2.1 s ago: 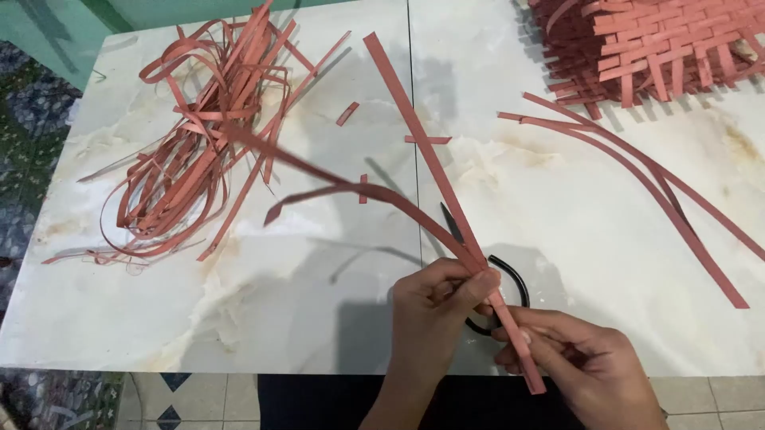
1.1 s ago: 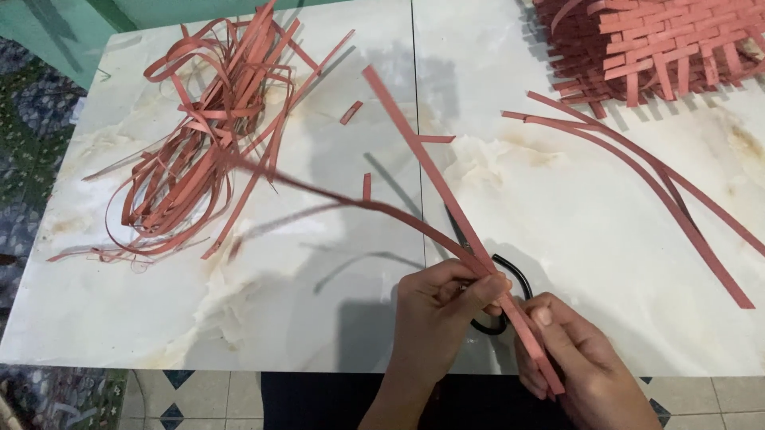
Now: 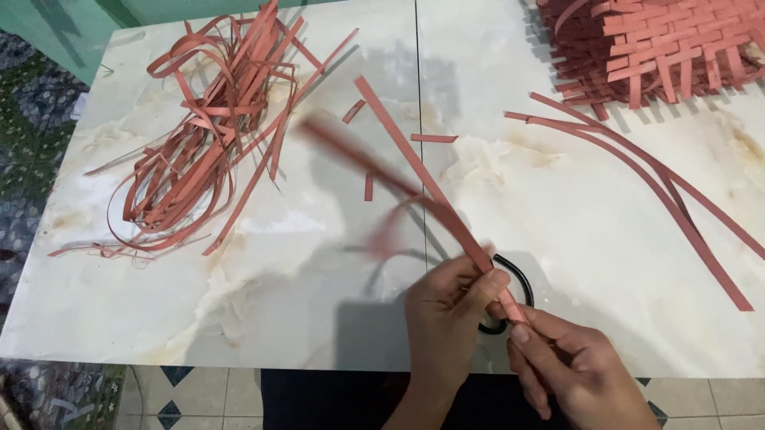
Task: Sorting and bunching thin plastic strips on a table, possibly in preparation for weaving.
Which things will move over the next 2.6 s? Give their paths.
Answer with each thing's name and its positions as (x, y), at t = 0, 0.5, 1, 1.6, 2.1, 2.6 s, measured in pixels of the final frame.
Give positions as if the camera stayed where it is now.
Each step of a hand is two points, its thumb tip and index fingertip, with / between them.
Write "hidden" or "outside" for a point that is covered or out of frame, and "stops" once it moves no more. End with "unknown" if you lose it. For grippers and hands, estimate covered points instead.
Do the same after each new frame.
bunch of red plastic strips: (454, 225) (451, 239) (430, 270) (427, 267) (404, 237) (390, 241)
left hand: (502, 273)/(500, 257) (450, 228)/(463, 224) (397, 176)/(423, 204) (362, 125)/(384, 183) (262, 64)/(309, 127) (209, 74)/(277, 141)
right hand: (516, 329)/(482, 296) (499, 353)/(468, 342) unknown

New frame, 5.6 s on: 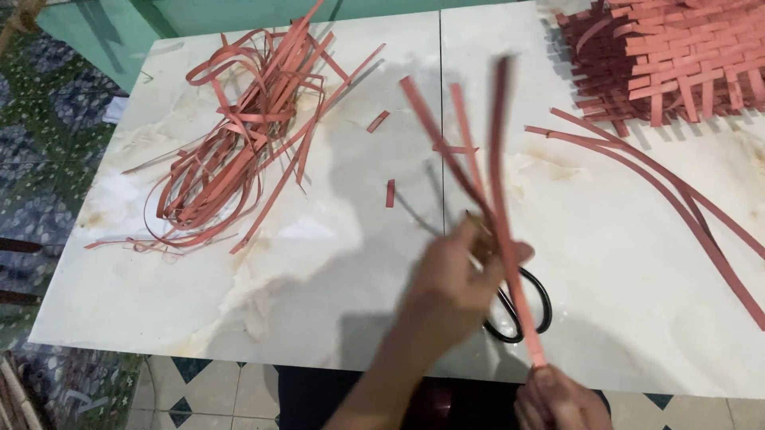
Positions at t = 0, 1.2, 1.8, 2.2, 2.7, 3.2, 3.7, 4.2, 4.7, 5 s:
bunch of red plastic strips: (504, 245) (506, 258) (394, 319) (391, 315) (420, 344) (366, 336) (362, 320) (454, 324) (437, 302) (436, 299)
curved red plastic strip: (667, 193) (667, 193) (667, 193) (667, 193) (667, 193) (667, 193) (658, 180) (499, 223) (437, 245) (447, 255)
left hand: (509, 243)/(502, 252) (546, 325)/(512, 358) (526, 389)/(512, 381) (485, 340)/(480, 353) (517, 356)/(499, 371) (461, 333)/(452, 345) (463, 332)/(462, 341) (581, 414)/(562, 419) (543, 385)/(550, 361) (546, 381)/(559, 342)
right hand: (538, 368)/(556, 412) (546, 359)/(560, 406) (546, 382)/(559, 417) (594, 356)/(561, 322) (562, 353)/(560, 368) (702, 270)/(695, 258) (726, 265)/(725, 268) (561, 319)/(533, 277) (572, 428)/(552, 349) (563, 326)/(557, 370)

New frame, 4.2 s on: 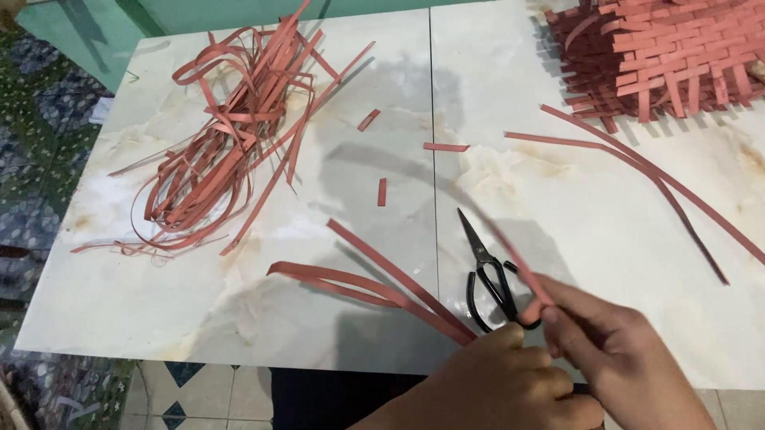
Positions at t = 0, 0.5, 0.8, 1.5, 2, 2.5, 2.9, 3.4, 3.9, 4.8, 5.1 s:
bunch of red plastic strips: (442, 322) (425, 301) (424, 298) (417, 301) (441, 329) (441, 333) (470, 359) (469, 362) (494, 350) (491, 380) (486, 369)
curved red plastic strip: (484, 221) (421, 244) (431, 254) hidden hidden hidden hidden hidden hidden hidden hidden
left hand: (569, 410)/(550, 415) (531, 383)/(537, 358) (533, 378)/(546, 339) (528, 369)/(521, 355) (534, 317)/(525, 359) (550, 341)/(555, 350) (574, 359)/(578, 398) (580, 367)/(555, 382) (562, 359)/(565, 334) (578, 374)/(589, 384) (561, 370)/(554, 384)
right hand: (549, 315)/(521, 274) (561, 424)/(541, 345) (551, 322)/(546, 366) (540, 314)/(521, 331) (589, 309)/(550, 295) (583, 343)/(578, 351) (619, 370)/(590, 339) (607, 340)/(591, 353) (645, 315)/(623, 318) (756, 331)/(584, 336) (717, 307)/(611, 383)

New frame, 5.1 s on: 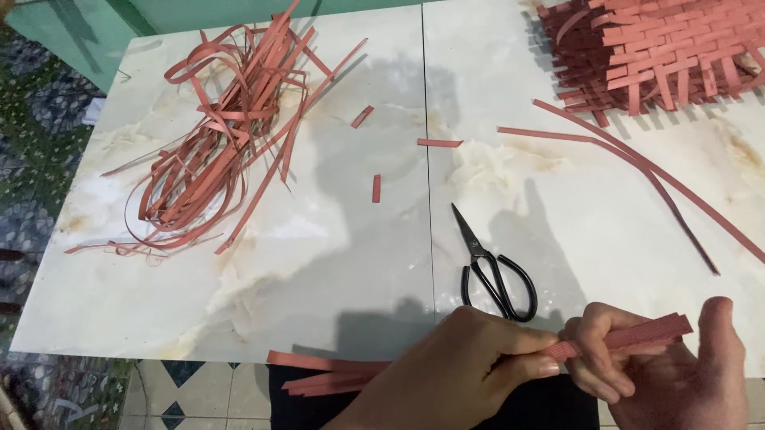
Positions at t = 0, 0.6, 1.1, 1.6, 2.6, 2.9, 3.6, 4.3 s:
bunch of red plastic strips: (484, 364) (477, 365) (489, 380) (485, 374) (602, 323) (613, 333) (641, 330) (663, 308)
left hand: (559, 363)/(552, 377) (553, 372)/(517, 385) (569, 392)/(589, 380) (561, 382)/(580, 371) (575, 353)/(554, 349) (575, 360)/(540, 354) (571, 380)/(541, 379) (568, 393)/(594, 414)
right hand: (711, 299)/(608, 376) (672, 308)/(611, 374) (715, 355)/(598, 377) (607, 354)/(607, 384) (734, 280)/(649, 307) (733, 256)/(719, 317) (764, 266)/(762, 311) (761, 222)/outside

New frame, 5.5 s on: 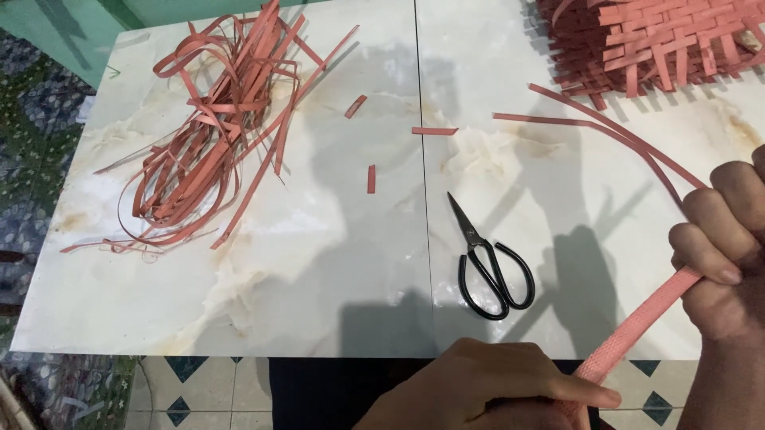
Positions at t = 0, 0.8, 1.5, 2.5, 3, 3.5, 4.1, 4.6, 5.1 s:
bunch of red plastic strips: (681, 282) (634, 284) (599, 277) (535, 368) (530, 370) (497, 361) (417, 317) (423, 304) (427, 299)
left hand: (569, 418)/(608, 401) (529, 402)/(558, 365) (527, 391)/(498, 393) (549, 273)/(569, 310) (547, 272)/(545, 336) (526, 281)/(543, 376) (493, 324)/(503, 324) (481, 318)/(505, 328) (507, 332)/(509, 347)
right hand: outside (719, 170)/(693, 253) (659, 253)/(594, 305) (535, 324)/(500, 312) (537, 324)/(538, 353) unknown

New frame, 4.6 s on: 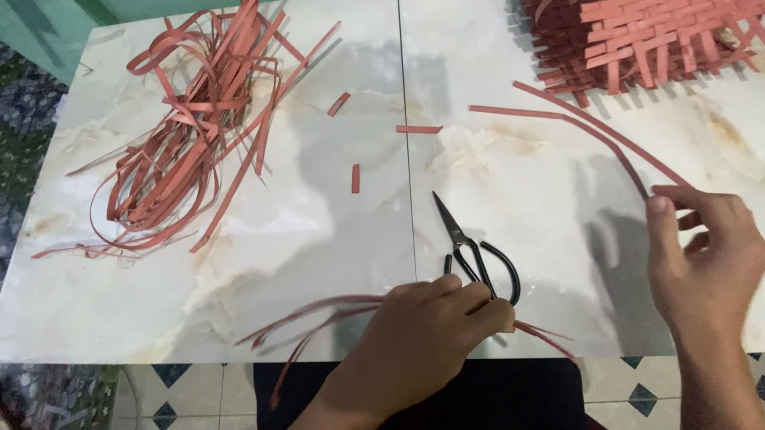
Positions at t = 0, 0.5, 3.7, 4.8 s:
bunch of red plastic strips: (406, 302) (410, 297) (452, 344) (649, 161)
bent red plastic strip: (601, 136) (594, 134) (594, 134) (599, 119)
left hand: (464, 314)/(488, 324) (489, 328)/(491, 344) (378, 222)/(425, 266) (439, 266)/(461, 245)
right hand: (661, 200)/(650, 197) (531, 362)/(560, 409) (471, 405)/(441, 386) (639, 190)/(643, 199)

